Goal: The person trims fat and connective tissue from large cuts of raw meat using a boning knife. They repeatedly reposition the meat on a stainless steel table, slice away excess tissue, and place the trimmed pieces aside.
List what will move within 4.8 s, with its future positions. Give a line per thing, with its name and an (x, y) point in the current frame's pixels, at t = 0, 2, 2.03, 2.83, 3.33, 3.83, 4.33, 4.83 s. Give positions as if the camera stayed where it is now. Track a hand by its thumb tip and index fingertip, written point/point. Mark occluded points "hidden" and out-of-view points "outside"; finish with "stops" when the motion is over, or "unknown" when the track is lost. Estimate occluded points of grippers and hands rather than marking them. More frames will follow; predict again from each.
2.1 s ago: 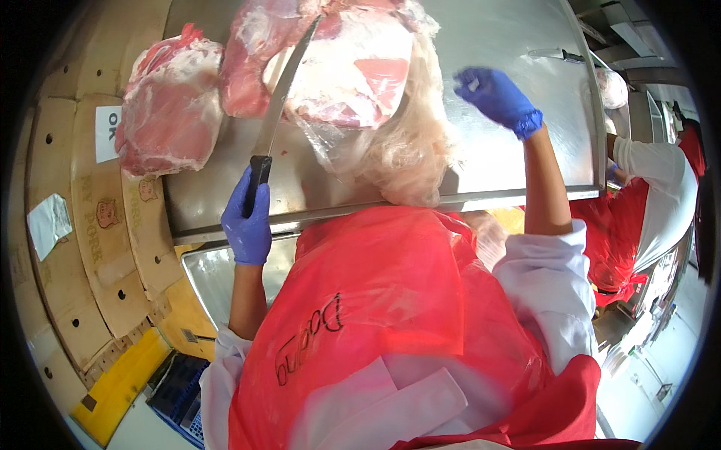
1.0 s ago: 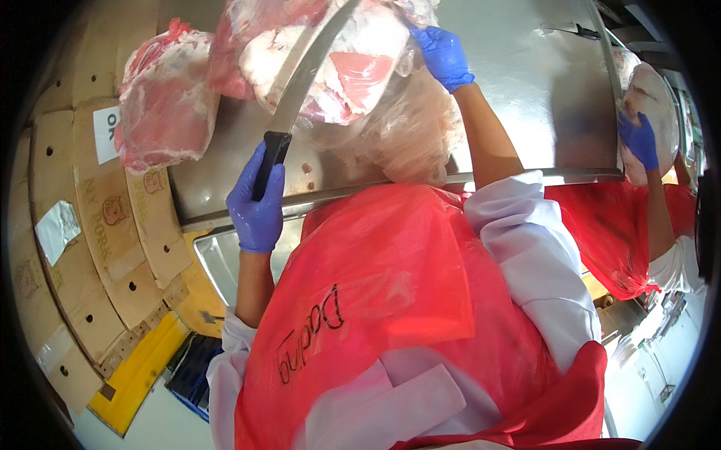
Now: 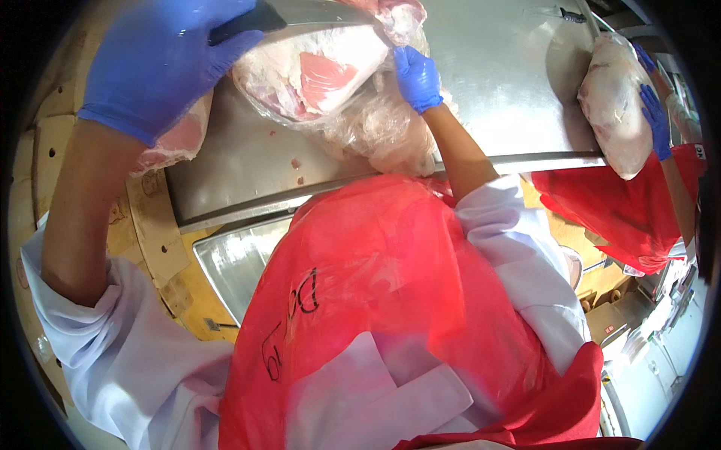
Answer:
black-handled knife: (299, 15) (369, 74) (389, 68) (441, 28) (356, 37) (358, 46) (363, 52) (449, 52)
large cut of raw pork: (321, 56) (345, 58) (359, 56) (340, 58) (342, 57) (335, 67) (339, 65) (356, 59)
crumpled clear plastic wrap: (385, 129) (393, 141) (401, 142) (402, 147) (405, 143) (407, 147) (407, 145) (414, 144)
left hand: (238, 37)/outside (314, 74)/(348, 14) (321, 67)/(357, 8) outside (251, 34)/outside (271, 52)/(290, 19) (281, 67)/(293, 33) (358, 24)/outside
right hand: (395, 49)/(394, 51) (442, 120)/(441, 122) (442, 122)/(440, 125) (437, 126)/(430, 131) (436, 130)/(427, 138) (436, 127)/(432, 130) (438, 129)/(435, 130) (443, 131)/(437, 137)

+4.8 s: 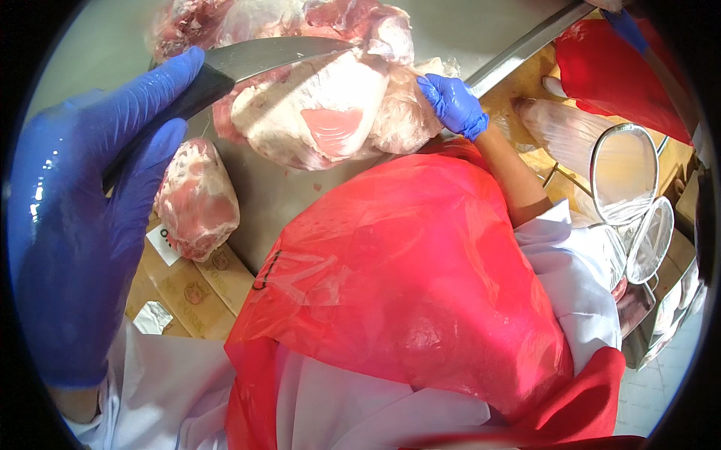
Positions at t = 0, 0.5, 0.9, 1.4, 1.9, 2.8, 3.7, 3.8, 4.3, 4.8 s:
black-handled knife: (250, 60) (250, 33) outside (305, 18) (276, 68) (249, 186) (289, 193) stops
large cut of raw pork: (310, 77) (310, 83) (302, 84) (311, 80) (305, 64) (305, 64) (269, 69) (263, 76) (267, 99) (259, 141)
crumpled clear plastic wrap: (406, 112) (403, 114) (405, 114) (406, 102) (417, 107) (410, 106) (426, 93) (428, 93) (392, 111) (394, 108)
left hand: (164, 130)/(186, 54) (177, 98)/(206, 26) (201, 46)/outside (229, 136)/(233, 67) (273, 158)/(259, 116) (291, 221)/(277, 219) (243, 119)/(246, 123) (239, 120)/(241, 125) (253, 150)/(265, 147) (313, 139)/(322, 137)
right hand: (417, 85)/(422, 93) (418, 83)/(423, 92) (408, 99)/(418, 113) (413, 107)/(407, 106) (464, 126)/(467, 139) (449, 71)/(463, 58) (457, 62)/(466, 35) (457, 58)/(466, 34) (436, 56)/(443, 37) (425, 75)/(433, 55)

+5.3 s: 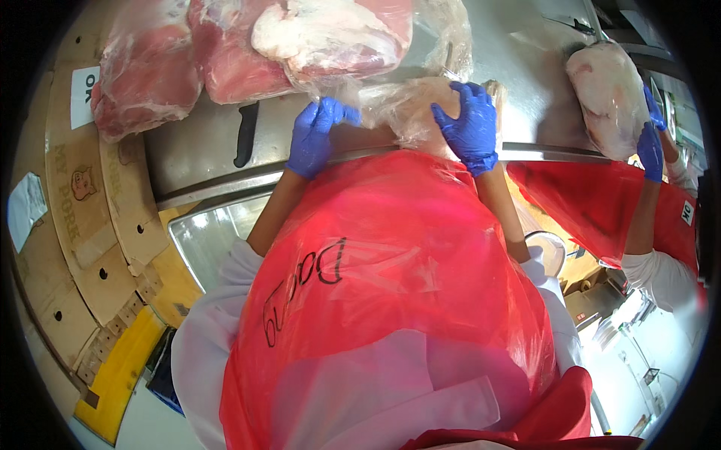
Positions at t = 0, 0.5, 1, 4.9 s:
black-handled knife: (248, 116) (248, 116) (248, 116) outside
large cut of raw pork: (302, 39) (302, 39) (302, 39) (351, 26)
crumpled clear plastic wrap: (422, 112) (424, 126) (408, 139) (450, 122)
left hand: (332, 104)/(343, 113) (350, 130)/(348, 129) (284, 140)/(274, 125) unknown
right hand: (436, 107)/(452, 86) (386, 106)/(382, 93) (375, 84)/(364, 90) (463, 107)/(454, 114)

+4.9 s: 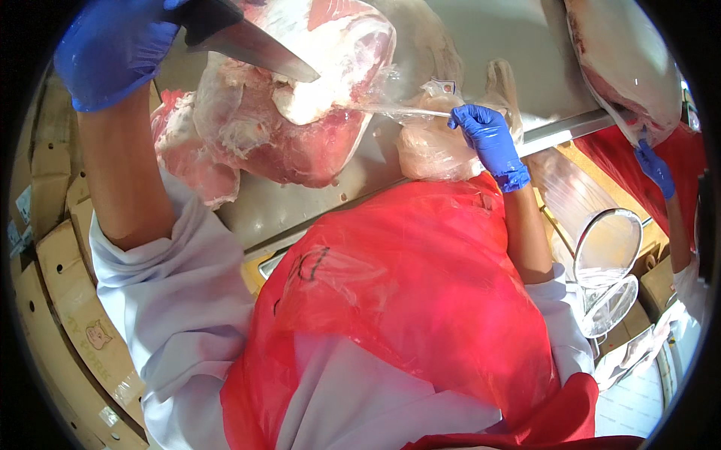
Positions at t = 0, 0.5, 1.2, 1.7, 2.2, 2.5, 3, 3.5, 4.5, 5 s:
black-handled knife: (248, 43) (247, 43) (246, 42) (269, 69) (253, 84) (209, 104) (228, 183) (217, 209) (233, 231) (206, 242)
large cut of raw pork: (293, 96) (288, 102) (297, 127) (299, 156) (304, 155) (302, 163) (297, 172) (300, 168) (312, 165) (307, 147)
crumpled clear plastic wrap: (437, 144) (437, 144) (445, 136) (426, 161) (422, 155) (426, 160) (434, 171) stops
right hand: (454, 115)/(450, 126) (460, 112)/(456, 123) (469, 108)/(469, 106) (365, 127)/(366, 89) (390, 109)/(382, 100) (398, 104)/(393, 92) (347, 136)/(336, 95) (320, 128)/(291, 111) (281, 107)/(305, 96) (273, 45)/(294, 41)

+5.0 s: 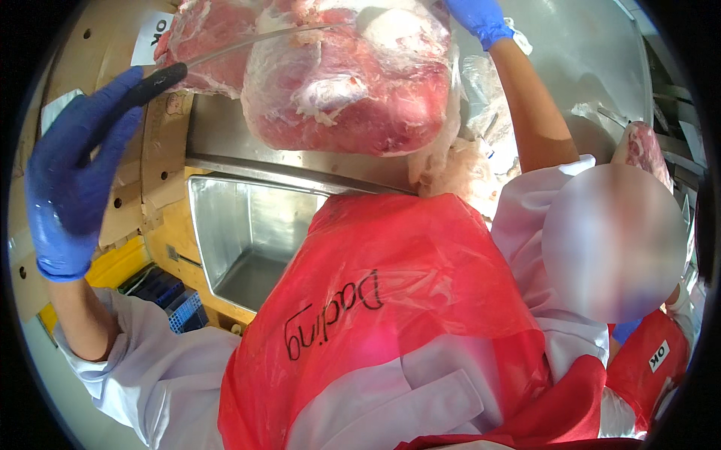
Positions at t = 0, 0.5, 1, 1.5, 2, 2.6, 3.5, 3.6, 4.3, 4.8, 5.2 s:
black-handled knife: (214, 54) (232, 14) (231, 58) (238, 67) (271, 4) (240, 38) (309, 106) (310, 104) (281, 77) (288, 55) (293, 39)
large cut of raw pork: (349, 73) (350, 82) (351, 93) (354, 97) (349, 73) (349, 85) (360, 82) (359, 81) (363, 75) (362, 86) (362, 75)
left hand: (122, 121)/(129, 78) (95, 90)/(114, 49) (114, 131)/(136, 87) (135, 150)/(158, 106) (127, 79)/(161, 36) (135, 91)/(161, 44) (292, 181)/(281, 146) (293, 179)/(282, 145) (242, 139)/(237, 98) (210, 50)/(217, 12) (234, 32)/(245, 5)
right hand: outside outside outside outside outside/(401, 1) outside/(378, 7) outside outside outside outside outside

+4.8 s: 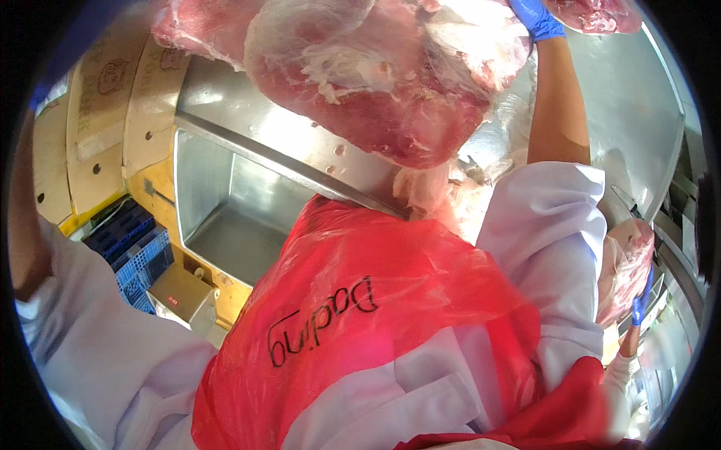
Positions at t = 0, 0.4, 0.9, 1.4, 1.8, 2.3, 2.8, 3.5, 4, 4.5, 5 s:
black-handled knife: (305, 22) (319, 2) outside (297, 41) (333, 34) (360, 31) outside (415, 72) (395, 73) (401, 56) (401, 27)
large cut of raw pork: (383, 70) (388, 57) (413, 69) (403, 78) (414, 69) (429, 57) (443, 44) (450, 95) (445, 100) (455, 96) (462, 70)
left hand: (200, 2)/outside outside (261, 13)/outside (203, 97)/(223, 44) (231, 68)/(249, 23) (256, 63)/(299, 15) (296, 1)/outside (298, 128)/(347, 80) (300, 116)/(332, 81) (304, 98)/(328, 69) (313, 60)/(332, 29)
right hand: outside outside (474, 112)/(528, 113) (515, 87)/(550, 89) (521, 63)/(523, 55) (558, 52)/(549, 53) (523, 8)/(532, 21) outside/(519, 17) (520, 7)/(526, 25) (576, 99)/(573, 99) (542, 91)/(548, 80)

